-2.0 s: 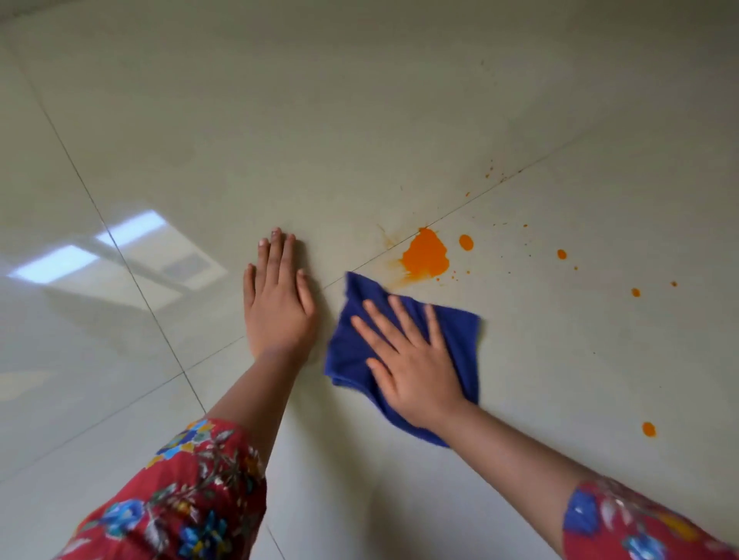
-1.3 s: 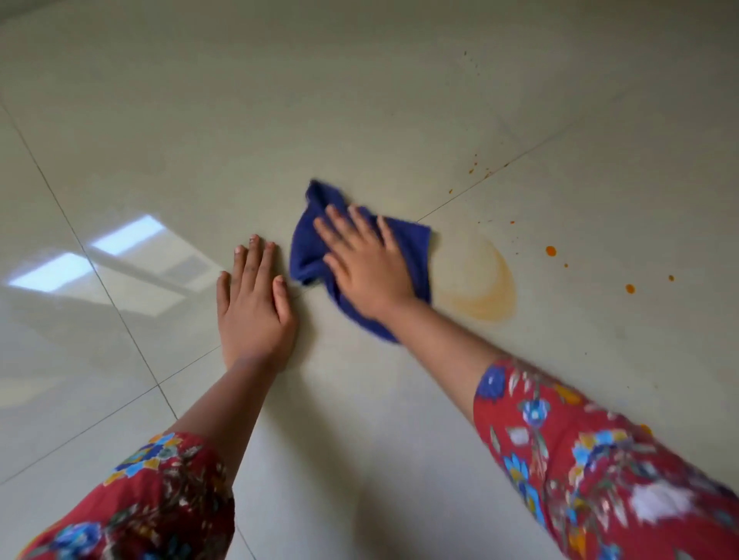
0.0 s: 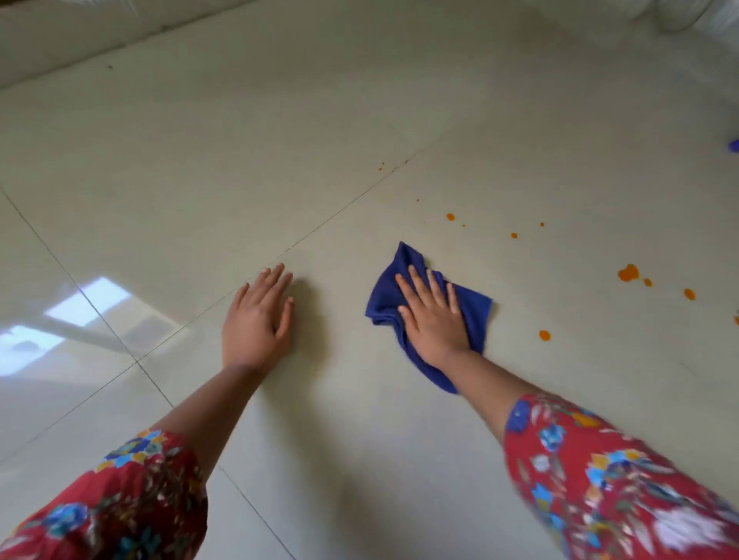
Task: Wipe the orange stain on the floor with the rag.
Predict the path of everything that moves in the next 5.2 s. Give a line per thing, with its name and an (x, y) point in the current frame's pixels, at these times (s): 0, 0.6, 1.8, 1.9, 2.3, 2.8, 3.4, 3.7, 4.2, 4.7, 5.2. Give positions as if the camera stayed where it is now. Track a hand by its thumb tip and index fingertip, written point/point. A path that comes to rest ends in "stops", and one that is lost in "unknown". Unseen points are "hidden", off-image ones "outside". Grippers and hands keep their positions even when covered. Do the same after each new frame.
blue rag: (427, 315) (450, 363) (557, 348) (555, 310) (467, 289) (401, 194) (331, 162) (373, 129) (481, 119) (455, 138) (470, 185)
left hand: (288, 298)/(288, 275) (353, 336)/(358, 312) (421, 309)/(420, 284) (424, 300)/(420, 279) (359, 256)/(354, 230) (263, 236)/(251, 208) (271, 193)/(255, 168) (335, 161)/(324, 135) (362, 178)/(365, 157) stops
right hand: (406, 306)/(406, 277) (435, 370)/(418, 322) (530, 354)/(512, 323) (531, 310)/(521, 281) (447, 303)/(424, 276) (378, 186)/(378, 166) (308, 161)/(295, 143) (348, 122)/(348, 102) (461, 104)/(476, 95) (434, 129)/(438, 111) (444, 186)/(444, 163)

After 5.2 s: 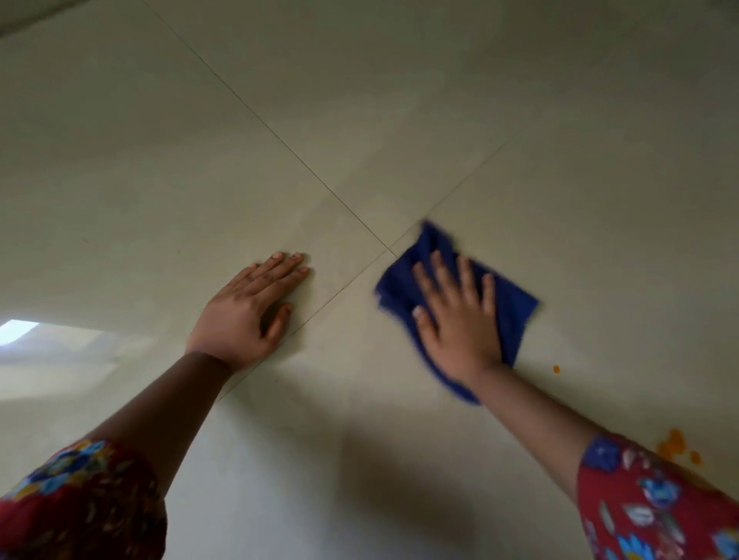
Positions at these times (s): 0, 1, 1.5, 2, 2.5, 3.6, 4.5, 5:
blue rag: (455, 309) (481, 473) (519, 478) (488, 443) (495, 471) outside outside outside
left hand: (286, 304)/(302, 265) (391, 373)/(387, 317) (411, 412)/(420, 360) (412, 411)/(420, 358) (408, 412)/(419, 365) (514, 544)/(542, 490) (613, 538)/(629, 467) outside/(620, 472)
right hand: (417, 308)/(420, 267) (446, 473)/(435, 424) (482, 476)/(478, 425) (453, 444)/(448, 395) (469, 468)/(462, 426) outside outside outside

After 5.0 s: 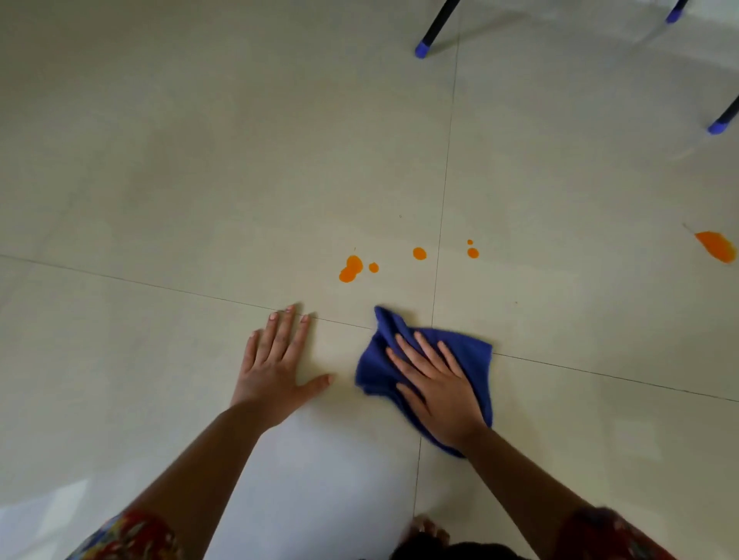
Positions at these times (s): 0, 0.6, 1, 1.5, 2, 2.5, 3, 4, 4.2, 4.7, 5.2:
blue rag: (427, 378) (475, 342) (449, 299) (413, 240) (387, 195) (423, 236) (449, 275) (427, 285) (374, 274) (324, 261) (468, 314)
left hand: (329, 373)/(302, 311) (339, 333)/(311, 282) (339, 332)/(310, 283) (338, 334)/(311, 286) (339, 335)/(310, 286) (339, 334)/(297, 287) (351, 343)/(296, 286) (348, 358)/(285, 295) (344, 360)/(275, 304) stops
right hand: (401, 378)/(393, 345) (450, 334)/(449, 306) (427, 300)/(419, 273) (389, 238)/(388, 213) (360, 192)/(363, 169) (399, 233)/(398, 209) (425, 272)/(420, 245) (403, 284)/(397, 258) (344, 276)/(340, 248) (299, 272)/(285, 247) (437, 302)/(446, 274)

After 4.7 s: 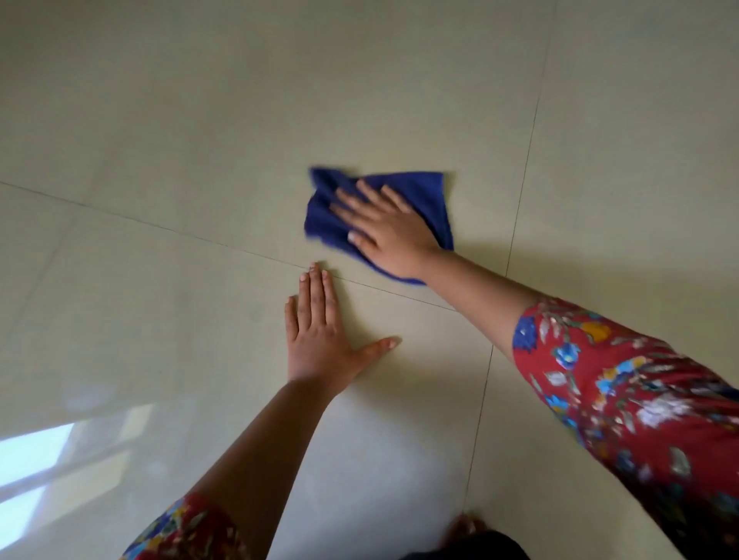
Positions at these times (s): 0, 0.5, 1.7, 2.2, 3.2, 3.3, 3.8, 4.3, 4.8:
blue rag: (380, 222) (548, 296) (390, 323) (387, 333) (722, 476) (736, 477) outside outside outside
left hand: (395, 336)/(319, 270) (395, 334)/(320, 269) (351, 262)/(370, 270) (338, 333)/(360, 300) (634, 388)/(627, 377) (653, 391)/(649, 374) outside outside outside
right hand: (351, 233)/(337, 203) (511, 279)/(523, 246) (451, 284)/(449, 266) (449, 347)/(456, 328) outside outside outside outside outside

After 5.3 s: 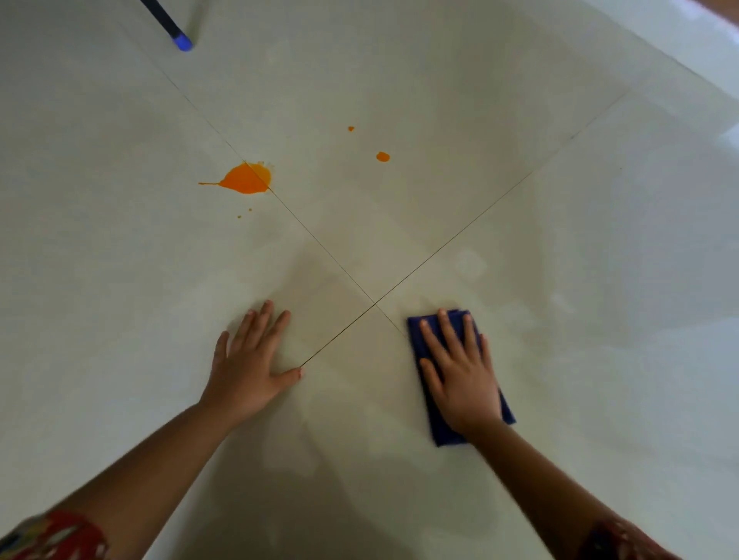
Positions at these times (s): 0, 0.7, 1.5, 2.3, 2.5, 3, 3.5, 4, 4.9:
blue rag: (458, 375) (417, 288) (266, 358) (308, 173) (328, 168) (411, 177) (409, 214) (400, 198) (378, 204)
left hand: (306, 368)/(284, 307) (284, 377)/(277, 319) (123, 398)/(138, 331) (135, 277)/(144, 250) (190, 234)/(195, 212) (281, 208)/(262, 180) (319, 230)/(312, 181) (320, 235)/(316, 189) (310, 219)/(314, 198)
right hand: (425, 360)/(425, 324) (387, 269)/(396, 239) (249, 318)/(236, 312) (353, 142)/(315, 145) (327, 147)/(324, 148) (384, 159)/(423, 135) (381, 210)/(388, 184) (379, 194)/(373, 175) (355, 202)/(349, 181)

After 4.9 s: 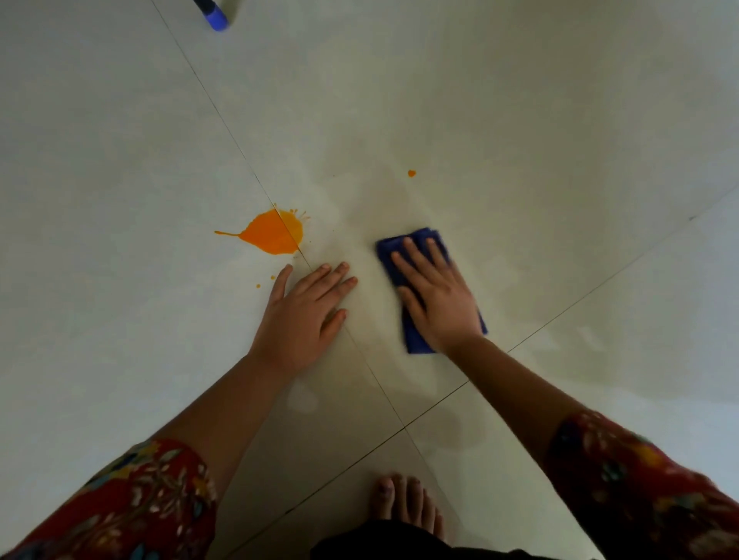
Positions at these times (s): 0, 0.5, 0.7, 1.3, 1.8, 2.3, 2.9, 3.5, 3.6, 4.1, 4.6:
blue rag: (430, 291) (439, 245) (439, 214) (368, 211) (275, 281) (287, 338) (375, 312) (308, 277) (353, 228) (239, 249) (294, 353)
left hand: (344, 306)/(352, 273) (339, 307)/(349, 275) (340, 308)/(350, 276) (311, 300)/(318, 267) (192, 325)/(178, 291) (190, 324)/(182, 289) (192, 325)/(190, 291) (195, 323)/(180, 292) (194, 324)/(182, 293) (184, 324)/(169, 292) (120, 347)/(114, 311)
right hand: (402, 286)/(399, 252) (417, 237)/(417, 209) (415, 205)/(425, 177) (339, 204)/(337, 177) (259, 280)/(239, 266) (266, 340)/(247, 322) (354, 313)/(341, 280) (294, 286)/(266, 263) (334, 232)/(315, 204) (218, 266)/(188, 246) (288, 377)/(247, 380)

